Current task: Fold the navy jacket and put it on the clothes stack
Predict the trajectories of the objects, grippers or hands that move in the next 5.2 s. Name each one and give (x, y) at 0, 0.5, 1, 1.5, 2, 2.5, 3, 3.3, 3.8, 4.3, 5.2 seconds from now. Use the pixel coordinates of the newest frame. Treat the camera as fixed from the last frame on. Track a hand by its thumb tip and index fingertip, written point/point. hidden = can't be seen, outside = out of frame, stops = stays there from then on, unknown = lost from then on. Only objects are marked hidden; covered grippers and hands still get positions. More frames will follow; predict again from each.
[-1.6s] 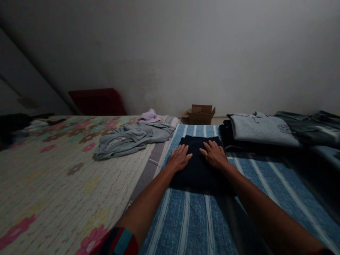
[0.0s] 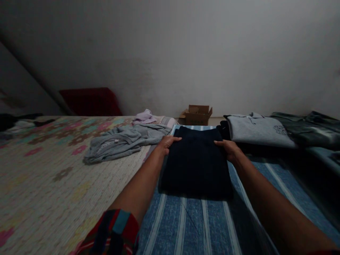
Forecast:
navy zip-neck jacket: (197, 161) (223, 222) outside (225, 251) (227, 253) outside outside outside outside outside hidden
left hand: (183, 140)/(182, 139) (173, 244)/(180, 251) outside (192, 178)/(189, 172) (206, 181)/(197, 178) (210, 252)/(206, 241) outside (191, 248)/(191, 243) (192, 220)/(188, 224) (230, 198)/(217, 198) (232, 241)/(219, 211)
right hand: (213, 143)/(214, 142) (265, 223)/(260, 209) outside/(278, 238) outside/(274, 254) outside (290, 191)/(293, 191) (248, 174)/(251, 183) (274, 209)/(279, 220) (292, 231)/(294, 243) outside/(292, 232) outside/(305, 184)

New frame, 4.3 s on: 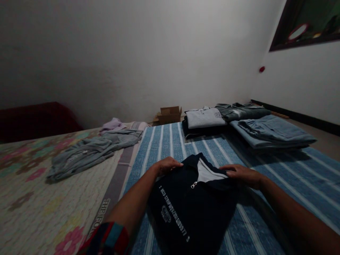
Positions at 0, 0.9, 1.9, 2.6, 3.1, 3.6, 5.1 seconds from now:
navy zip-neck jacket: (193, 202) (195, 206) (192, 197) (198, 198) (198, 198) (197, 199) (188, 193)
left hand: (184, 166)/(178, 170) (169, 175)/(169, 169) (168, 167)/(164, 163) (191, 163)/(193, 160) (198, 162)/(199, 156) (198, 162)/(199, 158) (218, 207)/(207, 180)
right hand: (225, 174)/(219, 173) (212, 149)/(207, 140) (202, 163)/(204, 151) (203, 166)/(204, 153) (203, 168)/(206, 156) (198, 174)/(198, 163) (201, 178)/(200, 166)

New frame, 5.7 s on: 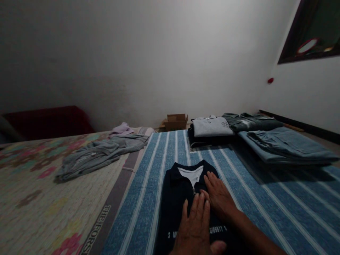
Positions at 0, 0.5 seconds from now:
left hand: (221, 246)/(210, 203) (213, 230)/(209, 203)

